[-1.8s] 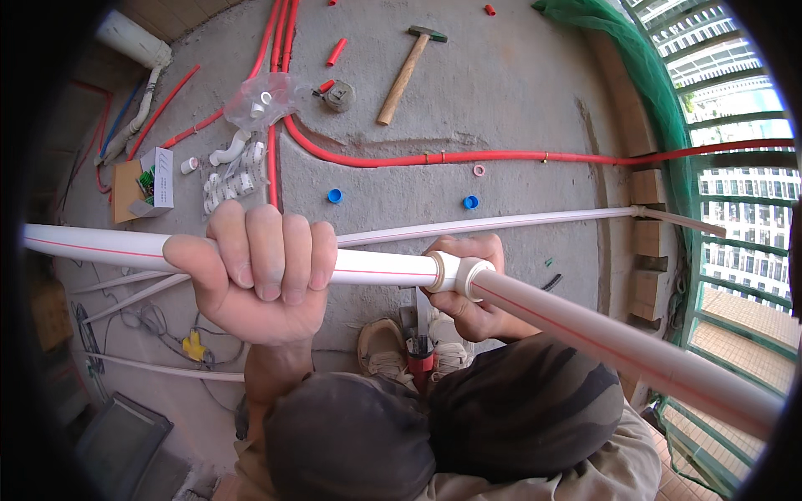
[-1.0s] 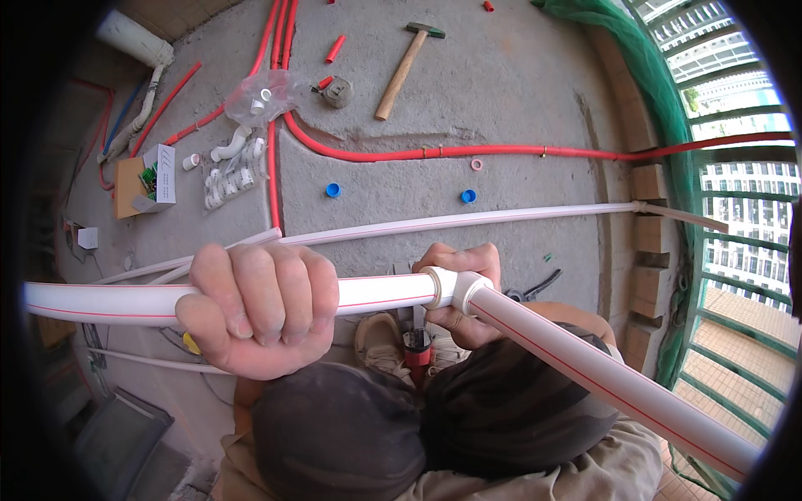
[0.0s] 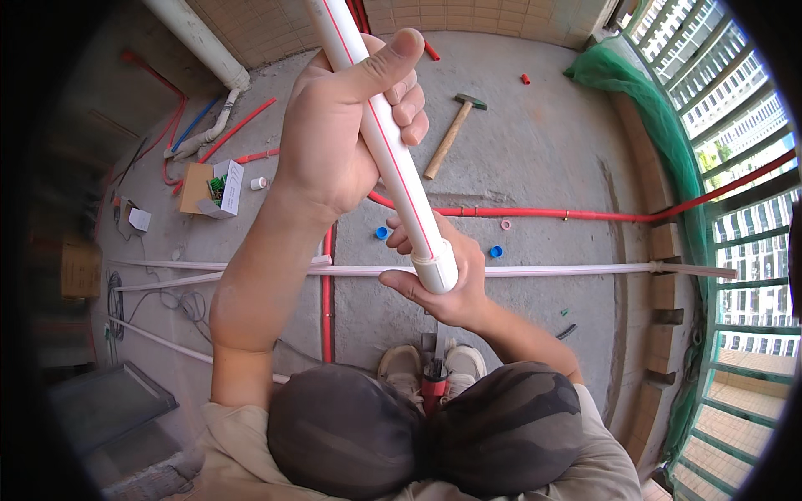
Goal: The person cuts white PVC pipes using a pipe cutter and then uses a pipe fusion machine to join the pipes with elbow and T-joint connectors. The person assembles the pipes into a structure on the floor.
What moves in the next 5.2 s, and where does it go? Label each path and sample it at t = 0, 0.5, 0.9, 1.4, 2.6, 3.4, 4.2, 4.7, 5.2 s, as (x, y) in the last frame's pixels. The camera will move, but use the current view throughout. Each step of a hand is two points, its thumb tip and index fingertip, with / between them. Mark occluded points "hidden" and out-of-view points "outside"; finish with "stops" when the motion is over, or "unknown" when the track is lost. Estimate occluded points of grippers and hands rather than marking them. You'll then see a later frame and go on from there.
white pipe assembly with elbow joint: (411, 207) (405, 275) (409, 303) (420, 326) (395, 275) (383, 241) (410, 237) (422, 295) (406, 262)
left hand: (398, 40)/(380, 75) (427, 180)/(373, 193) (436, 231)/(381, 226) (443, 261)/(393, 244) (413, 241)/(379, 223) (420, 271)/(385, 247) (423, 196)/(392, 180) (445, 266)/(414, 248) (410, 243)/(398, 213)
right hand: (377, 289)/(393, 233) (403, 327)/(407, 320) (405, 327)/(402, 316) (401, 332)/(399, 310) (410, 316)/(402, 265) (412, 312)/(409, 251) (396, 303)/(408, 240) (410, 314)/(411, 292) (427, 305)/(410, 275)

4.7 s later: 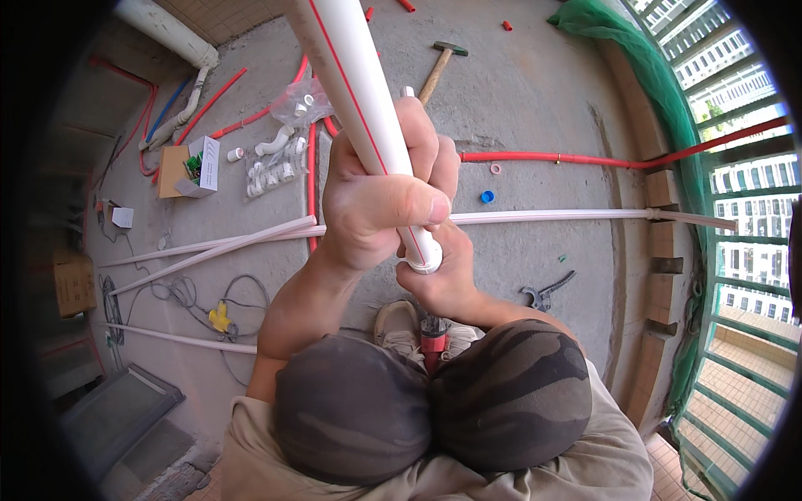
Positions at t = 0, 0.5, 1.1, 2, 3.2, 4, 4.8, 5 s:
white pipe assembly with elbow joint: (415, 238) (394, 203) (405, 216) (395, 246) (371, 195) (436, 251) (414, 244) (443, 261)
left hand: (437, 199)/(400, 181) (395, 176)/(380, 145) (348, 234)/(331, 204) (223, 265)/(276, 249) (344, 79)/(335, 122) (477, 178)/(434, 178) (494, 284)/(444, 248) (434, 257)/(392, 225)
right hand: (405, 262)/(404, 238) (422, 250)/(402, 219) (420, 234)/(456, 172) (391, 283)/(409, 247) (390, 249)/(406, 192) (411, 291)/(414, 271) (410, 299)/(412, 276) (408, 269)/(428, 237)

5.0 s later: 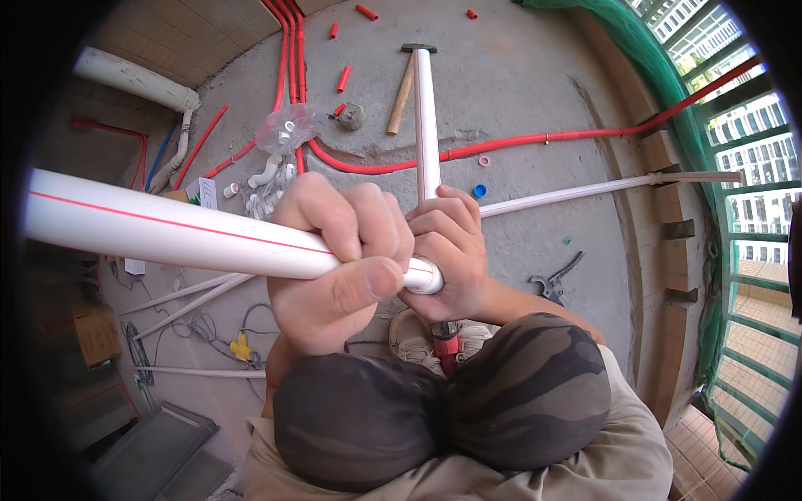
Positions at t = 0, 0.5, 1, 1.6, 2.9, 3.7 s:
white pipe assembly with elbow joint: (414, 274) (396, 275) (414, 272) (340, 180) (293, 210) (284, 176)
black smartphone: hidden hidden hidden hidden (611, 406) (391, 172)
left hand: (384, 279)/(339, 255) (270, 323)/(293, 294) (334, 316)/(326, 287) (269, 149)/(275, 169) (219, 180)/(219, 199) (323, 147)/(319, 116)
right hand: (390, 284)/(401, 249) (515, 185)/(437, 191) (475, 195)/(448, 224) (573, 360)/(565, 354) (633, 415)/(630, 409) (450, 226)/(439, 205)

